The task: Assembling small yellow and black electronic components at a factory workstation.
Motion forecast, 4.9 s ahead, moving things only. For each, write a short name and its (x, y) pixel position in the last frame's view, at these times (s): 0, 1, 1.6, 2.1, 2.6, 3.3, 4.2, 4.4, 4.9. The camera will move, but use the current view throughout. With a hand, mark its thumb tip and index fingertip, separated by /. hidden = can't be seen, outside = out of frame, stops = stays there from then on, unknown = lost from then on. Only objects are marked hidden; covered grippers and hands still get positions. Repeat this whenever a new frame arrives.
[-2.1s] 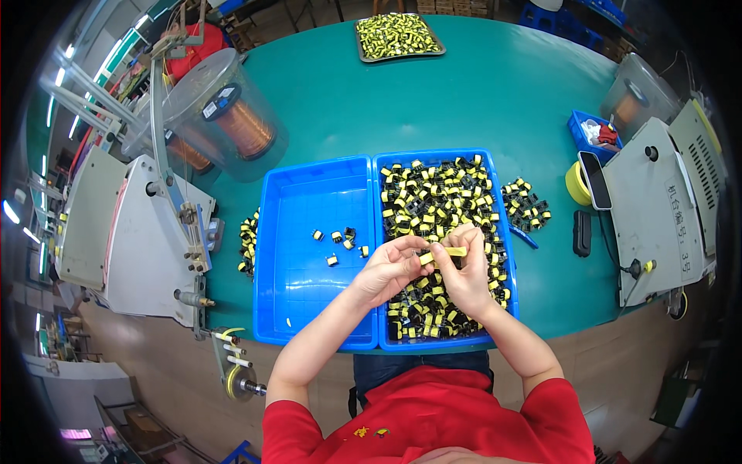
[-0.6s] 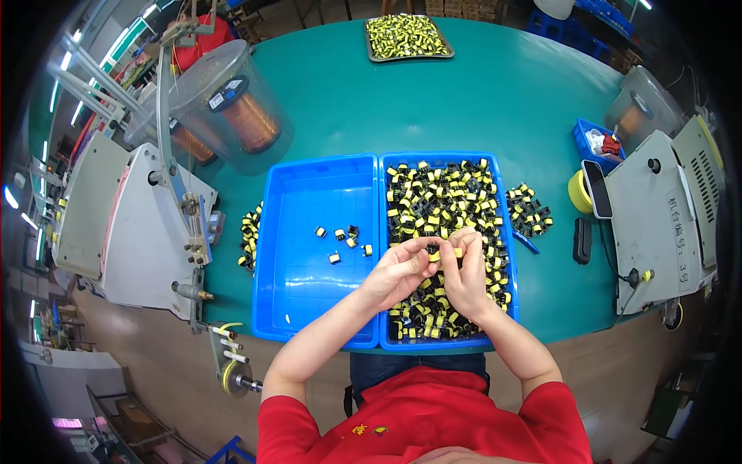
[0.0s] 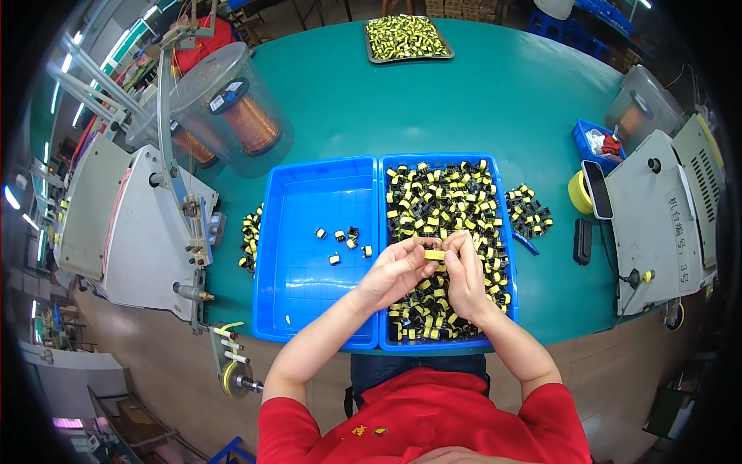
yellow-taped black bobbin: (432, 253) (424, 248) (425, 244) (407, 236) (410, 240) (411, 266) hidden hidden (342, 251)
yellow-taped black bobbin: hidden hidden hidden hidden (443, 250) (425, 250) (406, 235) (387, 234) (346, 234)
left hand: (420, 248)/(438, 242) (419, 250)/(432, 236) (421, 251)/(425, 230) (401, 232)/(417, 218) (404, 236)/(420, 220) (414, 245)/(426, 236) (397, 232)/(402, 218) (348, 227)/(345, 213) (431, 274)/(428, 258)
right hand: (449, 249)/(449, 252) (433, 254)/(439, 255) (428, 254)/(436, 255) (442, 261)/(442, 248) (449, 264)/(447, 246) (432, 261)/(434, 239) (477, 228)/(480, 217) (466, 250)/(473, 236) (464, 262)/(463, 246)

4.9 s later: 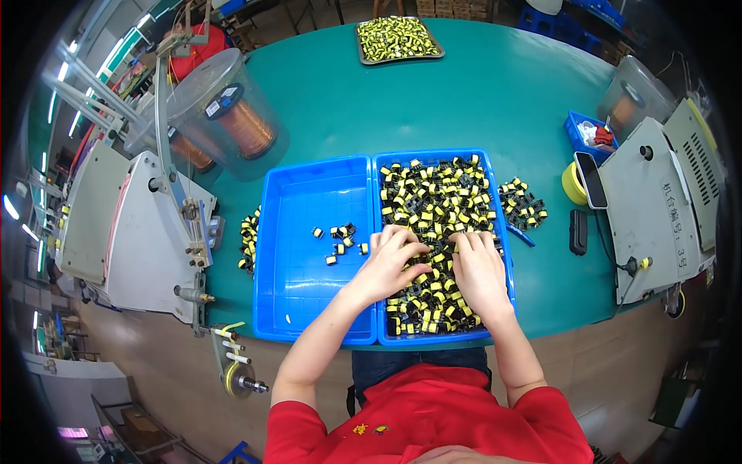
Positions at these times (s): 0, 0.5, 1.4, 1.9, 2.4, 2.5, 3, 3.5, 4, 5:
yellow-taped black bobbin: hidden hidden (420, 242) (413, 239) (408, 237) (398, 242) (395, 249) (395, 250) (394, 250) (404, 276)
yellow-taped black bobbin: hidden hidden hidden hidden hidden hidden (449, 242) (444, 237) (442, 243) (418, 246)
left hand: (428, 268)/(424, 252) (418, 252)/(416, 246) (411, 251)/(415, 230) (405, 238)/(417, 220) (402, 232)/(413, 221) (411, 245)/(414, 230) (425, 263)/(417, 241) (427, 270)/(416, 246) (426, 270)/(413, 245) (409, 235)/(426, 241)
right hand: (460, 255)/(458, 240) (454, 255)/(453, 242) (442, 256)/(446, 249) (445, 252)/(447, 249) (442, 248)/(447, 245) (438, 244)/(442, 241) (453, 229)/(439, 225) (442, 241)/(441, 226) (434, 254)/(444, 233) (424, 262)/(427, 245)

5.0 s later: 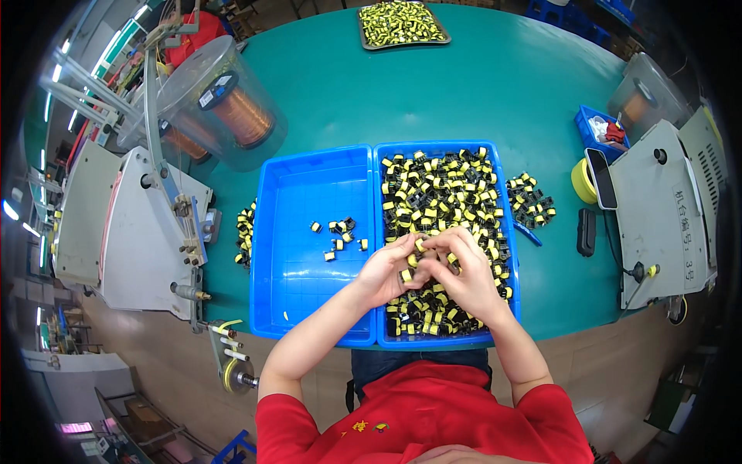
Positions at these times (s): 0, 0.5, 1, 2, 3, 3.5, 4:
black bobbin with loose yellow tape: hidden hidden hidden hidden (423, 254) (420, 253) (413, 242)
left hand: (411, 233)/(430, 239) (412, 237)/(425, 228) (415, 242)/(424, 222) (369, 220)/(368, 214) (414, 254)/(423, 239) (415, 255)/(424, 239) (414, 247)/(415, 225)
right hand: (427, 263)/(431, 245) (431, 254)/(438, 237) (434, 251)/(437, 240) (443, 248)/(447, 247) (441, 245)/(442, 253) (454, 238)/(453, 249) (453, 246)/(457, 254)

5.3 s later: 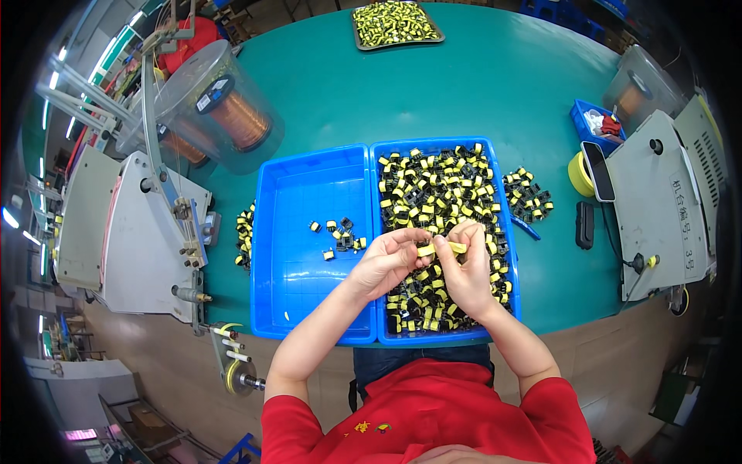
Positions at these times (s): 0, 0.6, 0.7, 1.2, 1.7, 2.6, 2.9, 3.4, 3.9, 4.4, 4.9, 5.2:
black bobbin with loose yellow tape: (423, 249) (423, 247) (423, 248) (428, 245) (430, 247) (422, 245) (420, 245) (423, 241) (423, 240) (414, 235) (411, 251) (409, 260)
yellow-taped black bobbin: hidden hidden hidden hidden hidden hidden hidden hidden hidden (471, 231) (441, 234) (422, 236)
left hand: (412, 247)/(427, 233) (409, 240)/(433, 233) (409, 240)/(435, 233) (423, 248)/(435, 223) (425, 249)/(437, 229) (411, 237)/(433, 236) (408, 231)/(432, 237) (413, 234)/(432, 223) (417, 243)/(431, 225) (408, 231)/(426, 218) (418, 245)/(432, 230) (408, 239)/(429, 232)
right hand: (439, 240)/(458, 245) (437, 240)/(454, 248) (437, 241)/(452, 249) (439, 240)/(458, 245) (439, 239)/(452, 242) (440, 250)/(443, 252) (436, 247)/(438, 251) (433, 247)/(439, 248) (426, 249)/(434, 247) (461, 227)/(471, 213) (431, 250)/(433, 229) (423, 255)/(426, 228)

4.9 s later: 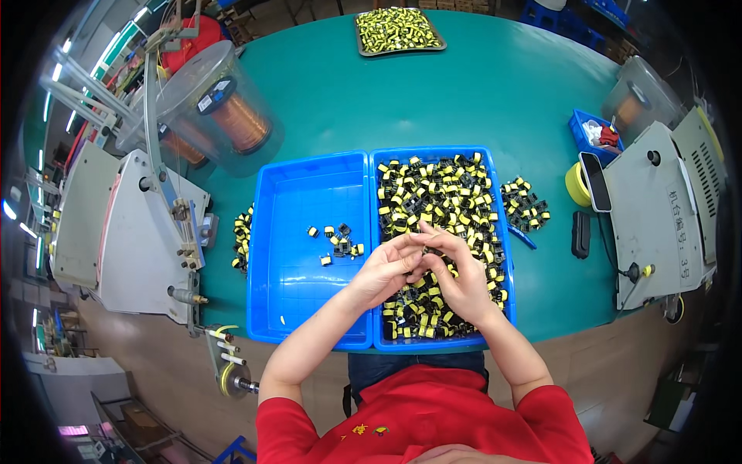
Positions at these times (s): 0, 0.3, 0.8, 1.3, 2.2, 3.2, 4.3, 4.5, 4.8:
yellow-taped black bobbin: (438, 242) (419, 244) (416, 253) (417, 248) (370, 233) hidden hidden hidden hidden
left hand: (415, 253)/(429, 238) (405, 246)/(426, 240) (403, 244)/(424, 245) (402, 247)/(418, 236) (382, 230)/(379, 214) (404, 239)/(403, 222) (394, 242)/(412, 221) (393, 239)/(410, 221) (408, 250)/(409, 240)
right hand: (428, 258)/(431, 237) (421, 262)/(424, 237) (424, 264)/(424, 240) (428, 258)/(431, 236) (460, 232)/(463, 222) (435, 248)/(442, 238) (430, 253)/(429, 235) (420, 259)/(421, 235) (419, 265)/(422, 241)

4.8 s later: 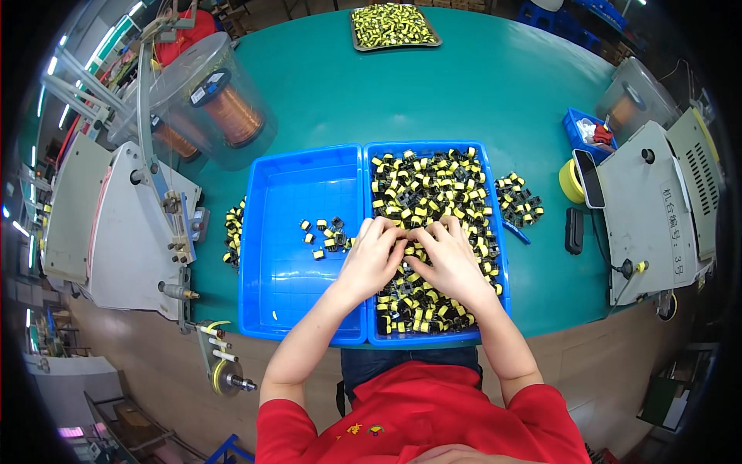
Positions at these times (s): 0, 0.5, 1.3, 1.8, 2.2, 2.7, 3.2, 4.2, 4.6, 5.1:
black bobbin with loose yellow tape: hidden hidden hidden hidden hidden (422, 233) (419, 236) (411, 251) (408, 246) (405, 247)
left hand: (402, 243)/(403, 233) (400, 261)/(407, 239) (383, 223)/(403, 222) (383, 222)/(402, 221) unknown
right hand: (414, 259)/(416, 235) (410, 271)/(416, 241) (397, 283)/(402, 265) (400, 281)/(401, 264) (400, 278)/(401, 262) (425, 242)/(426, 229) (423, 244)/(428, 228) (425, 249)/(428, 250) (429, 243)/(431, 251) (437, 238)/(434, 250)

